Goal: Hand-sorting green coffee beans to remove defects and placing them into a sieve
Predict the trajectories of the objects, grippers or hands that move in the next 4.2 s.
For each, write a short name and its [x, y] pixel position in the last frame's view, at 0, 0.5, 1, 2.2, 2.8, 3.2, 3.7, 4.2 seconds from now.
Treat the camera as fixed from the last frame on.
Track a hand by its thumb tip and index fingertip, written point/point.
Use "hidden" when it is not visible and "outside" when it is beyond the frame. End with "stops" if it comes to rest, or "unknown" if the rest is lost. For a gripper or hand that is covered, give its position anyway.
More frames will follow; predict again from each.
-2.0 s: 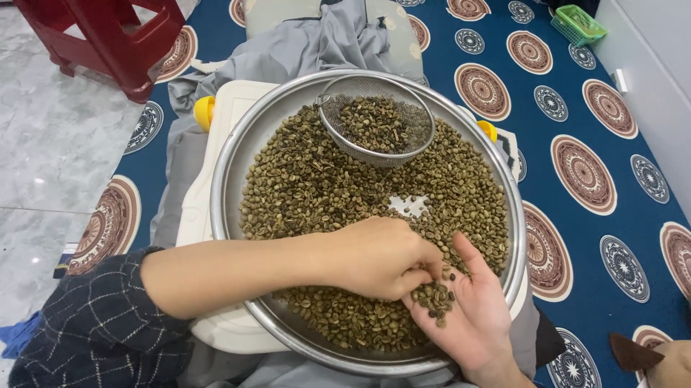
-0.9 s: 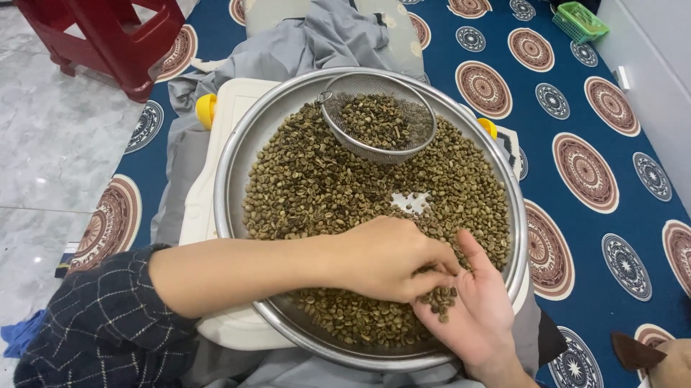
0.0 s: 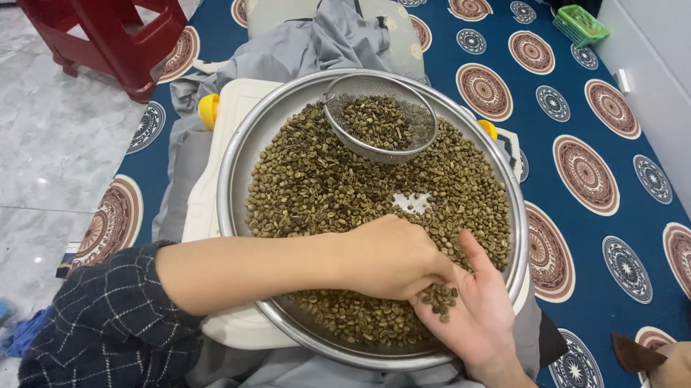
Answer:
handful of green coffee beans: [438, 297] [439, 301] hidden [440, 304] [427, 278] [426, 279] [426, 278] [432, 294]
left hand: [429, 280]/[444, 279] [444, 270]/[445, 264] [438, 299]/[439, 285] [444, 278]/[429, 267] [394, 244]/[403, 243] [402, 251]/[392, 249] [417, 235]/[409, 248] [409, 271]/[404, 267]
right hand: [467, 235]/[418, 244] [465, 237]/[432, 239] [460, 236]/[393, 230] [466, 236]/[443, 248] [471, 236]/[409, 232] [466, 236]/[404, 231] [468, 236]/[406, 225] [462, 236]/[410, 235]

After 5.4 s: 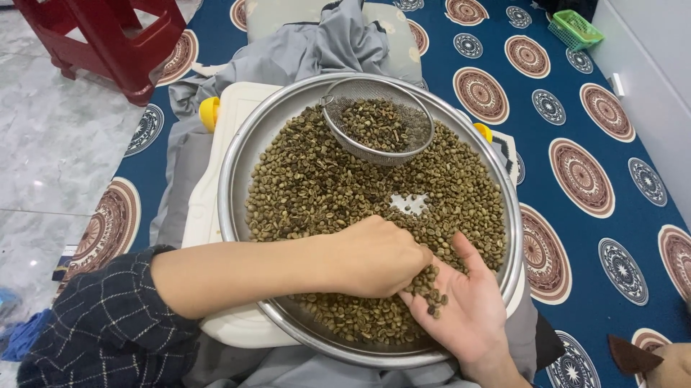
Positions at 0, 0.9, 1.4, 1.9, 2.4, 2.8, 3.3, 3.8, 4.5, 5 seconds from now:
handful of green coffee beans: [429, 290] [435, 286] [429, 272] stops
left hand: [403, 272]/[400, 267] [412, 282]/[405, 287] [411, 288]/[395, 291] [395, 247]/[390, 260] [394, 262]/[400, 250] [403, 263]/[397, 247] [401, 263]/[395, 256] [398, 265]/[396, 258] [383, 195]/[384, 203] [397, 230]/[385, 233]
right hand: [458, 238]/[418, 240] [466, 235]/[404, 226] stops

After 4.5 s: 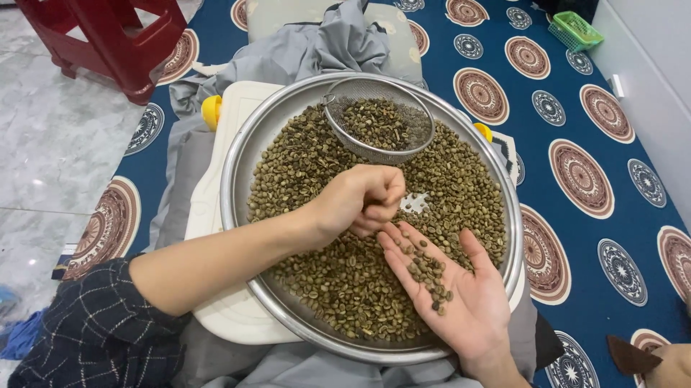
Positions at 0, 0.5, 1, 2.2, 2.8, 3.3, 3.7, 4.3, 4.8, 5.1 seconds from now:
handful of green coffee beans: [429, 273] [428, 274] [428, 276] [434, 284] [431, 284] [433, 291] [436, 291] [429, 280] [433, 289] [435, 295]
left hand: [383, 194]/[383, 202] [396, 229]/[385, 232] [389, 206]/[383, 221] [408, 265]/[403, 256] [426, 249]/[422, 248] [417, 269]/[414, 263] [421, 261]/[414, 257] [428, 215]/[420, 227] [422, 268]/[432, 263] [434, 265]/[431, 252]
right hand: [465, 233]/[400, 224] [468, 233]/[402, 225] [466, 234]/[398, 224] [473, 236]/[417, 230] [470, 236]/[417, 228] [467, 239]/[413, 236] [465, 237]/[411, 235] [467, 239]/[403, 230] [466, 237]/[419, 235] [464, 237]/[428, 235]

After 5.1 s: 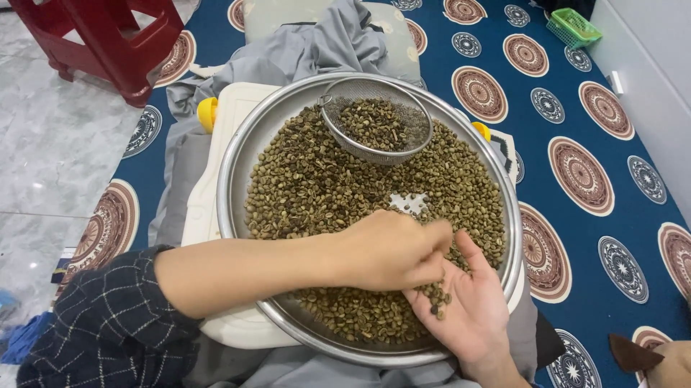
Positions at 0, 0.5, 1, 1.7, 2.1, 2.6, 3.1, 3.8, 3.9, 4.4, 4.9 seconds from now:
handful of green coffee beans: [435, 295] hidden hidden [437, 299] [437, 304] [437, 299] [438, 296] [440, 297] [438, 299] [424, 262] [442, 294]
left hand: [434, 265]/[431, 251] [444, 291]/[442, 292] [433, 289]/[423, 285] [424, 273]/[427, 277] [417, 282]/[408, 281] [417, 277]/[429, 306] [416, 291]/[410, 282] [429, 279]/[419, 267] [430, 265]/[429, 267] [415, 303]/[426, 305] [431, 270]/[433, 271]
right hand: [464, 236]/[428, 235] [464, 235]/[420, 231] [458, 237]/[395, 226] [461, 238]/[431, 238] [457, 239]/[427, 249] [461, 237]/[424, 241] [461, 240]/[398, 229] [461, 238]/[402, 229] [464, 238]/[437, 235] [462, 238]/[400, 222] [463, 238]/[434, 238]

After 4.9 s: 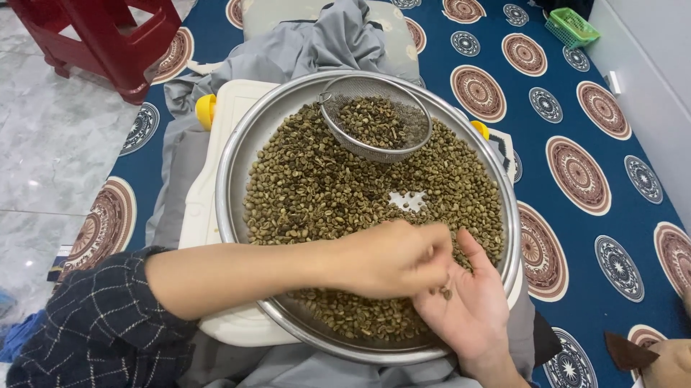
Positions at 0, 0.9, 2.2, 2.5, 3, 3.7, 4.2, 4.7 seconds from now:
handful of green coffee beans: [443, 292] hidden [437, 291] [436, 291] [431, 282] [423, 270] [432, 287] [430, 289]
left hand: [433, 268]/[434, 270] [429, 282]/[429, 274] [413, 276]/[406, 274] [412, 281]/[406, 277] [428, 252]/[409, 273] [425, 221]/[417, 234] [402, 275]/[411, 271] [399, 292]/[395, 279]
right hand: [464, 237]/[435, 236] [460, 236]/[396, 223] [471, 235]/[412, 235] [470, 234]/[419, 237] [474, 232]/[414, 229] [478, 232]/[403, 225] [482, 232]/[400, 226] [474, 234]/[407, 237]

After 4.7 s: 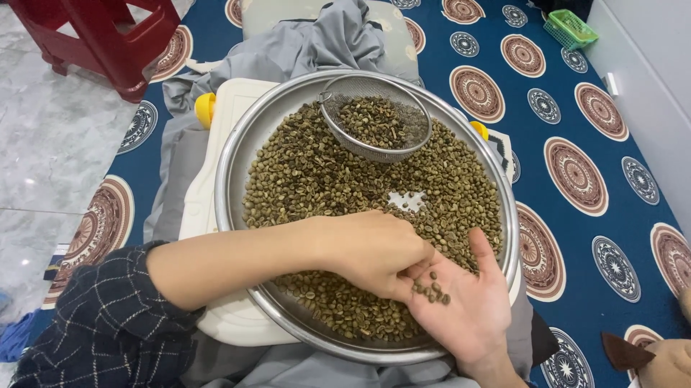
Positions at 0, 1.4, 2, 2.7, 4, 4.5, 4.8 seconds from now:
handful of green coffee beans: [430, 289] [423, 266] [427, 277] [425, 268] [426, 264] stops
left hand: [398, 292]/[394, 279] [417, 218]/[410, 243] [396, 251]/[397, 237] [382, 252]/[390, 242] [398, 253]/[386, 250] [375, 213]/[374, 226] [395, 230]/[389, 228]
right hand: [473, 234]/[406, 237] [478, 235]/[409, 225] [476, 235]/[400, 226] [476, 234]/[404, 222] [477, 232]/[406, 218] stops

